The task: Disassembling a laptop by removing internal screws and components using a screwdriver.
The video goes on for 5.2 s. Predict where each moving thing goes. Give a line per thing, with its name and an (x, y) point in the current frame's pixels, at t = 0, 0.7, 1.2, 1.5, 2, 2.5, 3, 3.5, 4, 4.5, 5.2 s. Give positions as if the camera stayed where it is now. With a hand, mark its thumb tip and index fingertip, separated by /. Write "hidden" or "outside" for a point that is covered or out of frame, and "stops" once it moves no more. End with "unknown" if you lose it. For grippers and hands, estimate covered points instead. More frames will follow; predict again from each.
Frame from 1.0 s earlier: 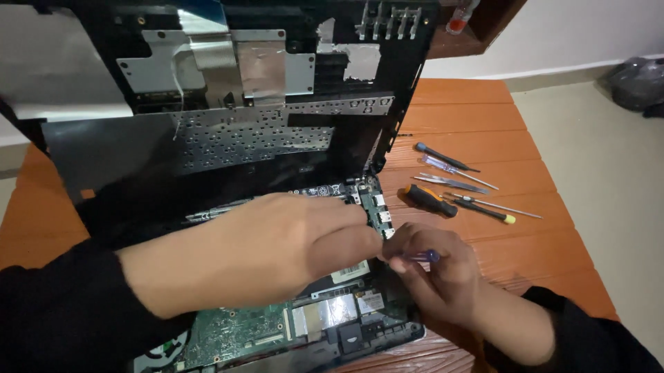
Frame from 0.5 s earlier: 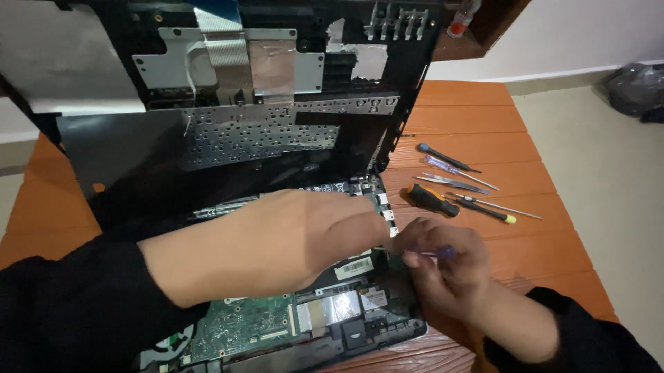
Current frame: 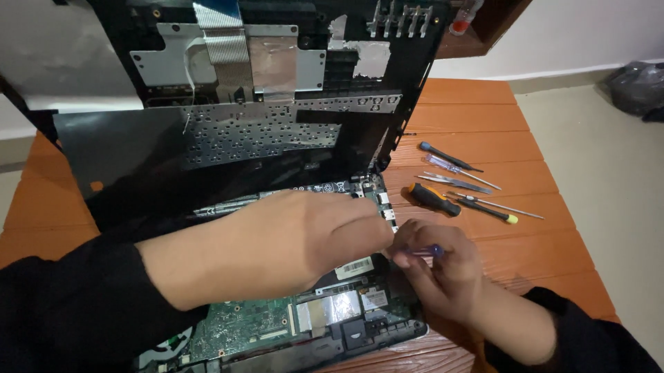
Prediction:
small screwdriver with translucent purple handle: (423, 252) (457, 245) (427, 234) (426, 233) (426, 233) (423, 227) (422, 213) (426, 243) (419, 247) stops
left hand: (357, 250)/(376, 249) (349, 249)/(410, 235) (352, 248)/(368, 249) (358, 248)/(373, 247) (357, 248)/(370, 248) (360, 246)/(377, 245) (359, 255)/(366, 251) (356, 251)/(370, 245) (364, 254)/(390, 241) (368, 254)/(390, 242) (365, 253)/(381, 246)
right hand: (402, 255)/(418, 261) (440, 251)/(464, 243) (413, 239)/(424, 232) (410, 239)/(421, 230) (411, 239)/(419, 230) (407, 232)/(418, 223) (399, 216)/(399, 219) (410, 253)/(427, 240) (399, 257)/(415, 245) (394, 260)/(407, 249) (397, 260)/(410, 248)

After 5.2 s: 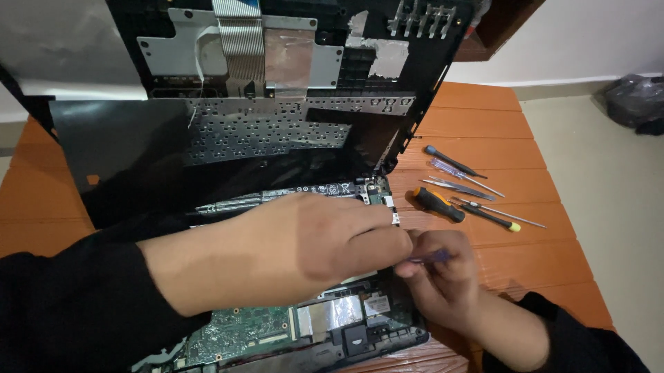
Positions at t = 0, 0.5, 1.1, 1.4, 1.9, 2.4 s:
small screwdriver with translucent purple handle: (427, 257) (428, 259) (426, 260) (423, 260) (410, 284) (420, 255)
left hand: (377, 260)/(394, 254) (374, 257)/(391, 255) (371, 256)/(397, 251) (373, 257)/(387, 257) (360, 260)/(398, 264) (344, 228)/(370, 215)
right hand: (405, 267)/(418, 255) (406, 268)/(417, 253) (404, 269)/(418, 254) (399, 264)/(410, 268) (383, 290)/(399, 281) (405, 263)/(416, 255)

